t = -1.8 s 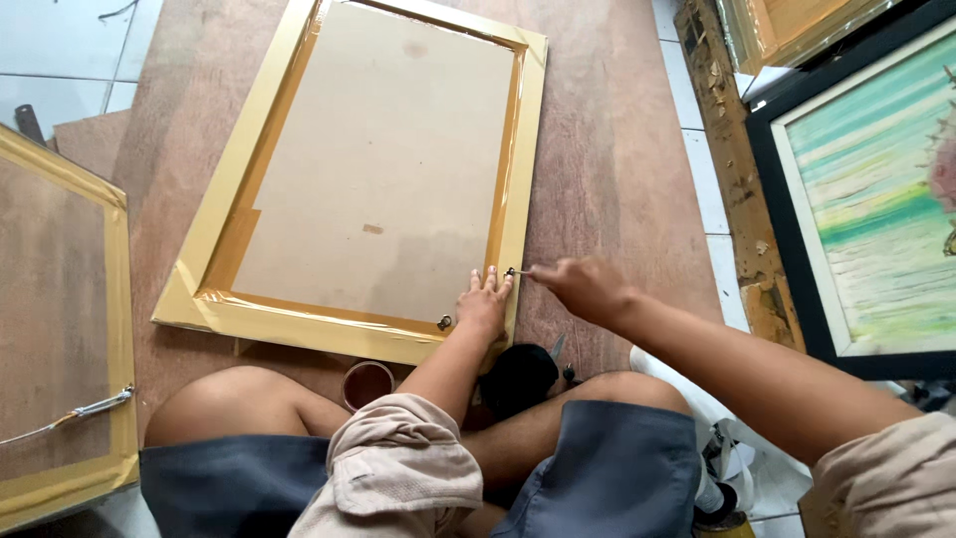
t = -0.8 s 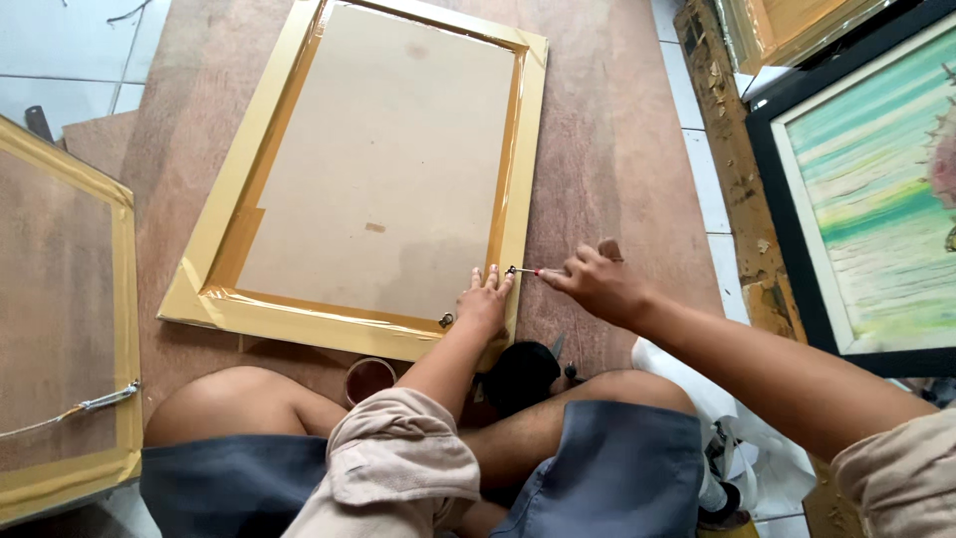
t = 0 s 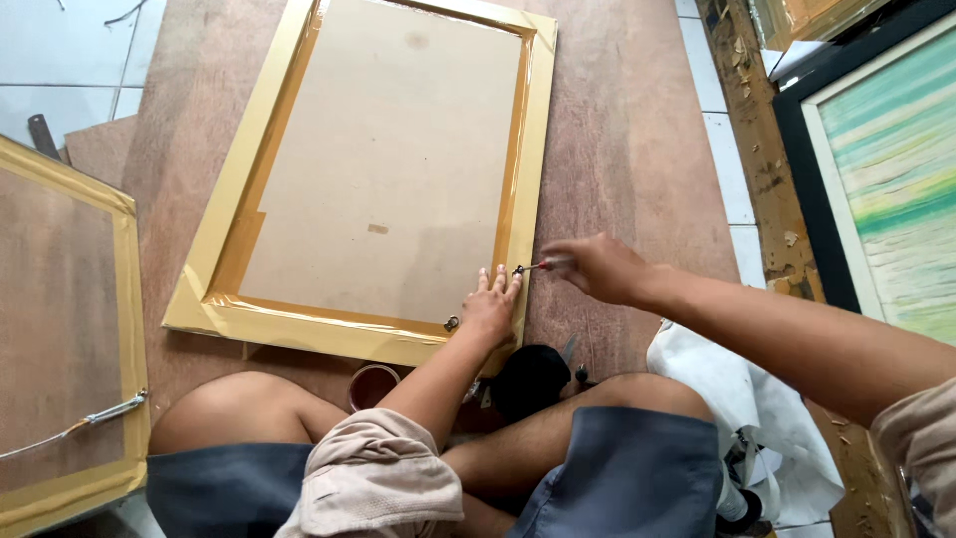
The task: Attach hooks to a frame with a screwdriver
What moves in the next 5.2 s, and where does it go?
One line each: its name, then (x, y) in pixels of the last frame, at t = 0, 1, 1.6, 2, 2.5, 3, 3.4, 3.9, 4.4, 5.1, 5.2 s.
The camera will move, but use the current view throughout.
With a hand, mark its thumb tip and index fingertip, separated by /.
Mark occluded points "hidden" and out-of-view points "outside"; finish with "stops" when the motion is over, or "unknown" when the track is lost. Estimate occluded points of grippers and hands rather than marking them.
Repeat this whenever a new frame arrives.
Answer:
right hand: (561, 269)/(541, 251) (566, 304)/(557, 264) (553, 312)/(551, 263) (552, 276)/(553, 260) (583, 285)/(556, 284) (583, 272)/(552, 270) (562, 259)/(570, 251) (542, 264)/(537, 249) (577, 282)/(558, 284) (567, 272)/(542, 274) (552, 260)/(540, 253)

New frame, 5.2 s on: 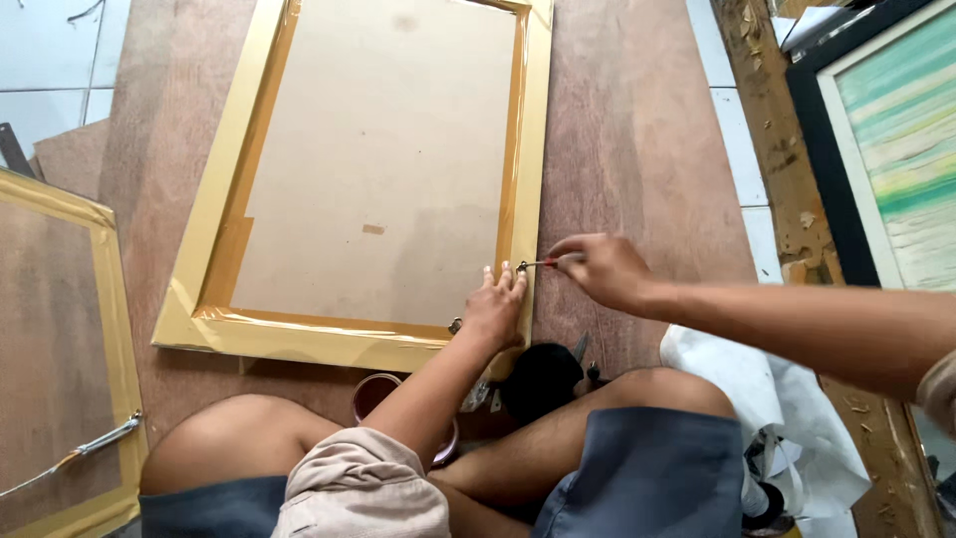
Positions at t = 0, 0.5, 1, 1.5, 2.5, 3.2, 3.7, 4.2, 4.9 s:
wooden picture frame: (381, 164) (381, 164) (381, 164) (381, 164) (381, 164) (376, 152) (451, 139) (499, 148) (498, 154)
red-collared screwdriver: (553, 262) (553, 271) (554, 266) (552, 259) (576, 308) (543, 325) (712, 274) (675, 263) (626, 247)
left hand: (524, 346)/(524, 277) (522, 347)/(524, 277) (520, 347)/(524, 279) (517, 342)/(521, 274) (273, 261)/(239, 250) (160, 253)/(130, 282) (309, 256)/(292, 304) (402, 334)/(401, 331) (476, 454)/(479, 430)
right hand: (560, 263)/(546, 256) (572, 284)/(560, 287) (582, 268)/(565, 274) (550, 260)/(568, 223) (527, 306)/(522, 299) (520, 336)/(534, 322) (673, 271)/(671, 284) (688, 243)/(680, 244) (607, 259)/(613, 261)

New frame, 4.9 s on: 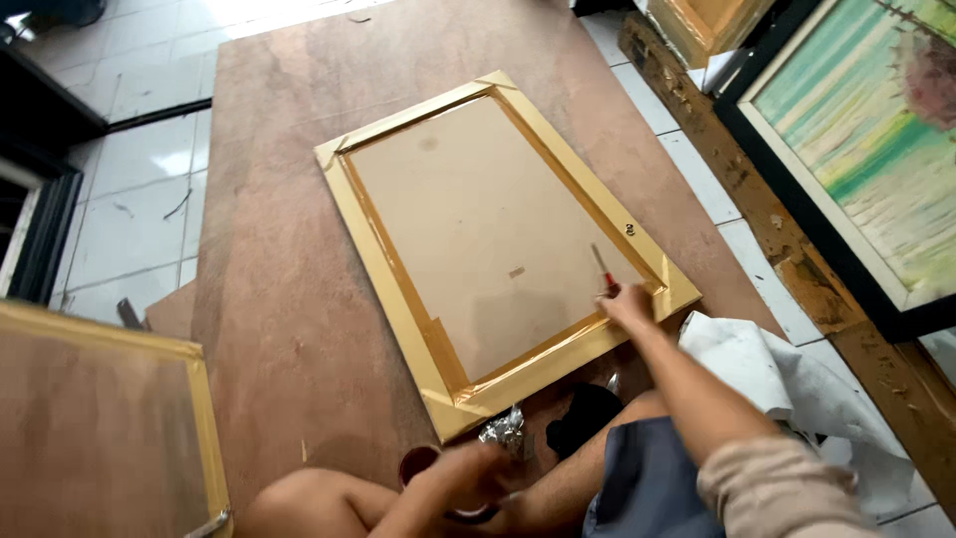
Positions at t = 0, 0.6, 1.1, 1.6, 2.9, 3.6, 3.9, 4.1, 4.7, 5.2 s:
red-collared screwdriver: (611, 284) (577, 356) (550, 361) (547, 372) (469, 400) (484, 327) (442, 302) (434, 302) (438, 310) (433, 312)
small metal ring hook: hidden hidden hidden hidden hidden hidden (414, 317) (411, 321) (428, 326) (429, 332)
small plastic bag of hardware: (503, 430) (541, 457) (529, 466) stops
left hand: (507, 496)/(510, 476) (530, 469)/(534, 464) unknown
right hand: (597, 298)/(604, 299) (545, 371)/(553, 367) (527, 378)/(531, 372) (524, 389)/(529, 382) (470, 415)/(464, 400) (457, 350)/(468, 336) (413, 322)/(430, 312) (404, 320)/(422, 310) (420, 327)/(430, 323) (418, 335)/(425, 328)

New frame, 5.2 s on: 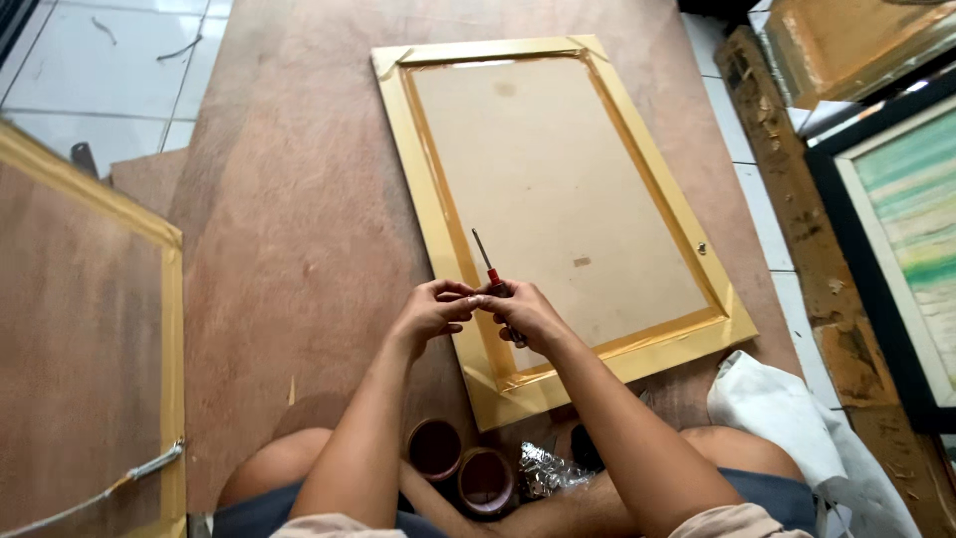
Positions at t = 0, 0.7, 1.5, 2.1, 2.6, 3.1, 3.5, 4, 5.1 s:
red-collared screwdriver: (494, 278) (490, 285) (485, 289) (474, 285) (474, 283) (469, 283) (466, 287) (472, 284) (480, 279)
small metal ring hook: (475, 297) (448, 283) (451, 287) (455, 296) stops
left hand: (477, 305)/(470, 293) (446, 285)/(445, 282) (447, 293)/(447, 286) stops
right hand: (471, 299)/(477, 292) (506, 295)/(499, 276) (507, 299)/(492, 288) (493, 276)/(474, 286) (486, 283)/(474, 283) (480, 278)/(469, 282) (463, 269)/(478, 269) (472, 270)/(484, 275) (485, 274)/(479, 258)

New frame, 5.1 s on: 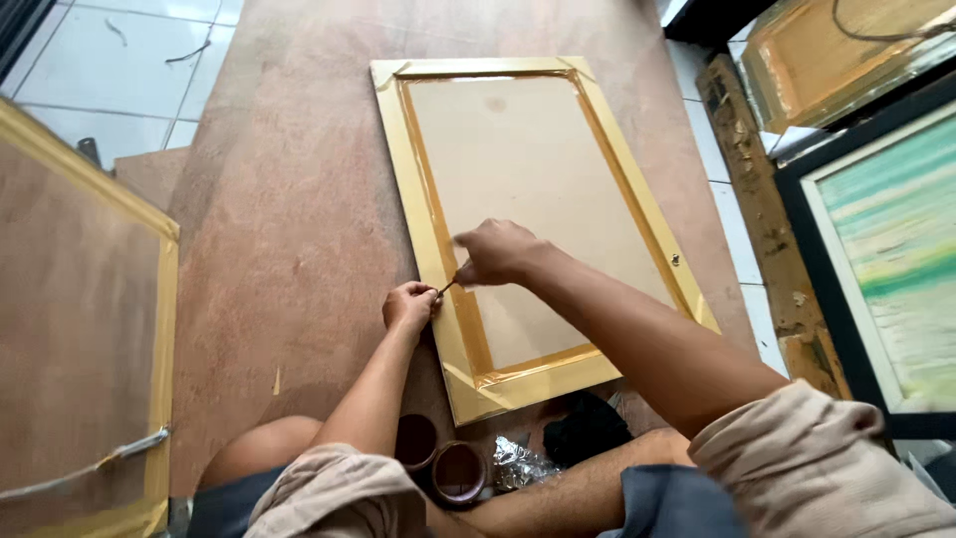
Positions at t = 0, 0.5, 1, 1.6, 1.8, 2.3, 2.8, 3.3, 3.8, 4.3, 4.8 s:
left hand: (431, 298)/(433, 291) (432, 296)/(434, 291) (434, 298)/(434, 293) (433, 300)/(435, 294) (433, 301)/(435, 293) (437, 303)/(439, 294) (432, 307)/(429, 289) (446, 310)/(440, 288) (449, 306)/(434, 279) (451, 296)/(444, 285) (444, 307)/(441, 283)
right hand: (463, 271)/(459, 257) (471, 266)/(456, 265) (448, 265)/(455, 274) (447, 269)/(462, 262) (462, 272)/(449, 284) (454, 274)/(451, 277) (440, 275)/(449, 275) (444, 278)/(459, 274) (445, 270)/(453, 271) (438, 272)/(455, 258) (439, 275)/(446, 277)

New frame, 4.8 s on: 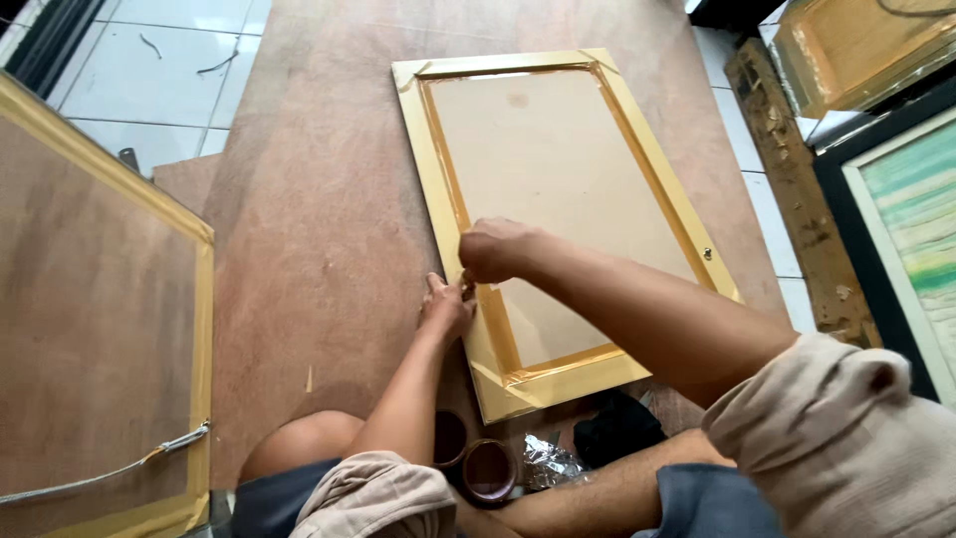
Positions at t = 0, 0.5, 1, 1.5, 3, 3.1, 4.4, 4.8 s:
red-collared screwdriver: (469, 276) (472, 283) (476, 290) (486, 294) (488, 281) (487, 283) (487, 282) (480, 288)
left hand: (473, 307)/(470, 283) (466, 305)/(467, 295) (469, 302)/(467, 290) (467, 306)/(466, 294) (466, 301)/(447, 267) stops
right hand: (469, 275)/(476, 276) (471, 273)/(476, 278) (476, 280)/(483, 284) (495, 297)/(503, 307) (488, 282)/(482, 268) (491, 289)/(485, 256) (491, 283)/(488, 267) (482, 289)/(489, 291)

